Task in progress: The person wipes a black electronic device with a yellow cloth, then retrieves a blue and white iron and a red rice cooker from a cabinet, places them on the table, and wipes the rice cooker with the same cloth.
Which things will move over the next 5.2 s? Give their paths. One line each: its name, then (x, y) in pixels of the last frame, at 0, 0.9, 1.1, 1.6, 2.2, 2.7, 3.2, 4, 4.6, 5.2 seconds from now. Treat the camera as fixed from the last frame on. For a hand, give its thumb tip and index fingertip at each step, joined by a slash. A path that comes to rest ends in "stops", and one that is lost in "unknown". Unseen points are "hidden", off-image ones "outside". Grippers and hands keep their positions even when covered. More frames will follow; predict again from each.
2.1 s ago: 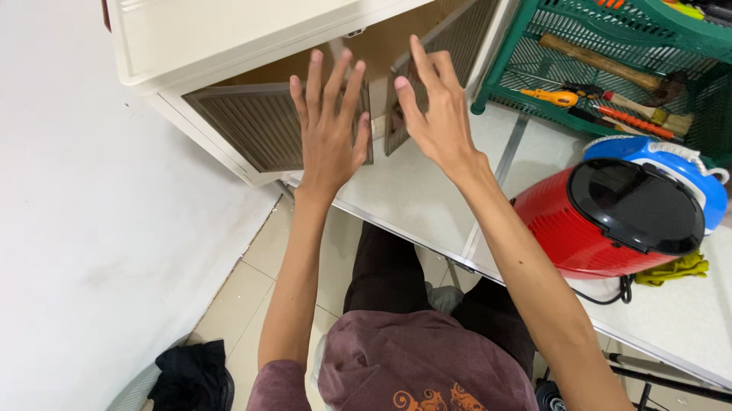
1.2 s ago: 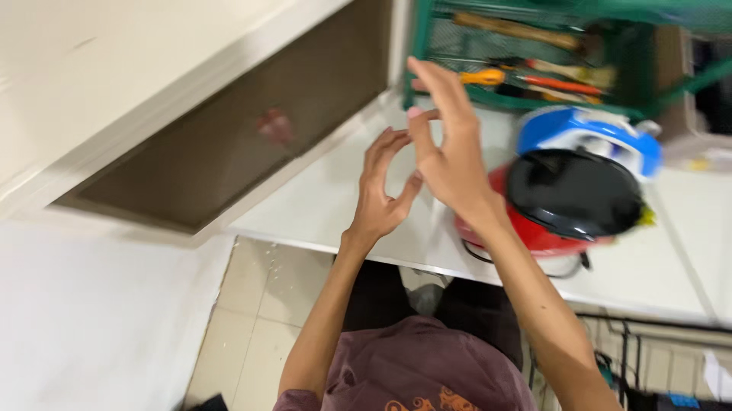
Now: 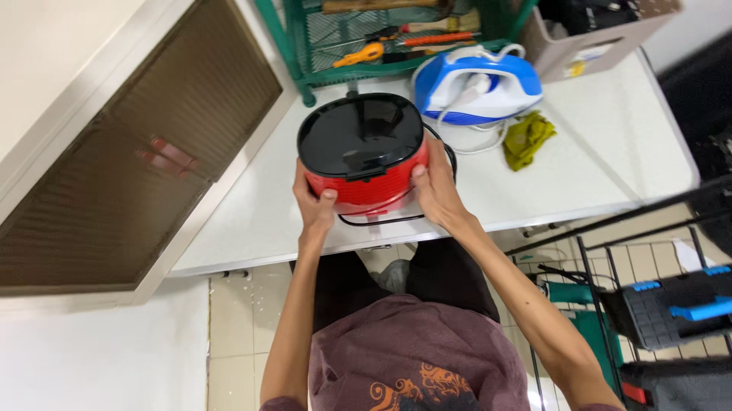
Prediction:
red rice cooker with black lid: (366, 158) (311, 119) (311, 122) (289, 136) (338, 107) (331, 110) (335, 105) (325, 109) (315, 108) (315, 109)
yellow cloth: (527, 139) (527, 139) (527, 139) (527, 139) (527, 139) (527, 139) (513, 140) (372, 98) (348, 115) (357, 85)
left hand: (330, 192)/(319, 149) (278, 121)/(277, 121) (277, 121)/(275, 123) (255, 147)/(263, 141) (310, 119)/(297, 102) (303, 125)/(282, 99) (301, 123)/(284, 99) (299, 119)/(284, 99) (293, 118)/(278, 94) (295, 120)/(279, 94)
right hand: (418, 167)/(419, 128) (366, 94)/(365, 104) (361, 91)/(360, 103) (345, 110)/(343, 109) (400, 128)/(403, 104) (389, 136)/(398, 100) (491, 157)/(513, 137) (396, 125)/(391, 87) (362, 123)/(359, 105) (362, 101)/(361, 83)

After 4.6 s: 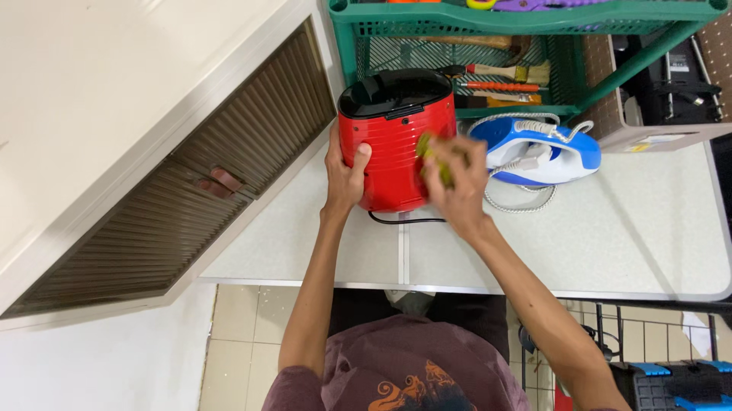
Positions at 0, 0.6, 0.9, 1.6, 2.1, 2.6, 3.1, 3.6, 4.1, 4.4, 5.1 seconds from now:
yellow cloth: (435, 158) (453, 132) (445, 145) (453, 132) (432, 162) (429, 160) (446, 147) (451, 153) (436, 168) (449, 164) (465, 143)
left hand: (367, 143)/(350, 111) (369, 145)/(351, 111) (371, 144)/(352, 109) (367, 150)/(351, 113) (375, 116)/(361, 89) (362, 108)/(356, 90) (366, 112)/(359, 90) (380, 118)/(369, 91) (382, 114)/(369, 85) (368, 113)/(359, 88) (373, 121)/(362, 93)
right hand: (433, 156)/(436, 140) (440, 136)/(444, 119) (432, 148)/(432, 132) (439, 137)/(447, 123) (426, 156)/(431, 143) (420, 158)/(423, 146) (435, 146)/(440, 136) (441, 149)/(449, 139) (431, 163)/(434, 152) (447, 154)/(448, 146) (458, 136)/(460, 128)

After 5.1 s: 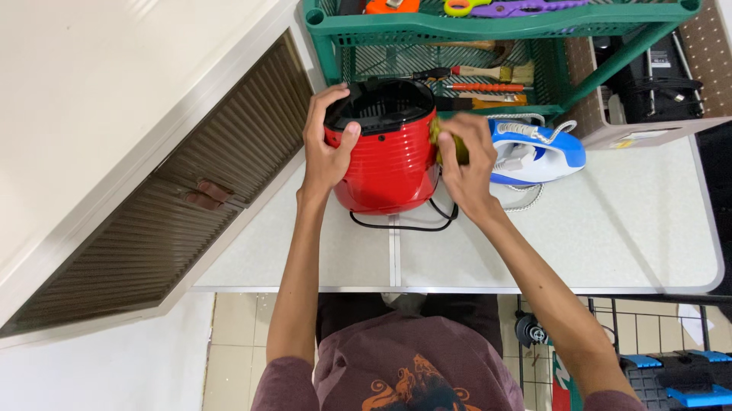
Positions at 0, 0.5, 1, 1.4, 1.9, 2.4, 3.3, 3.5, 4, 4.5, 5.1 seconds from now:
red rice cooker with black lid: (383, 146) (387, 146) (398, 145) (401, 145) stops
yellow cloth: (450, 143) (450, 147) (450, 148) (433, 153) (449, 140) (415, 158) (392, 161) (411, 141) (411, 165) (412, 159) (403, 166)
left hand: (359, 123)/(347, 95) (370, 121)/(357, 93) (385, 120)/(366, 90) (392, 117)/(368, 87) (368, 118)/(376, 92) (383, 134)/(383, 99) (370, 134)/(384, 102) (369, 132)/(382, 103) (357, 119)/(386, 102) (377, 132)/(384, 106) (380, 123)/(380, 99)
right hand: (444, 135)/(446, 128) (442, 140)/(445, 133) (438, 141)/(444, 133) (430, 137)/(436, 130) (433, 133)/(438, 129) (410, 149)/(413, 139) (389, 155)/(387, 145) (395, 146)/(394, 134) (403, 159)/(404, 149) (402, 157)/(402, 147) (406, 164)/(397, 157)

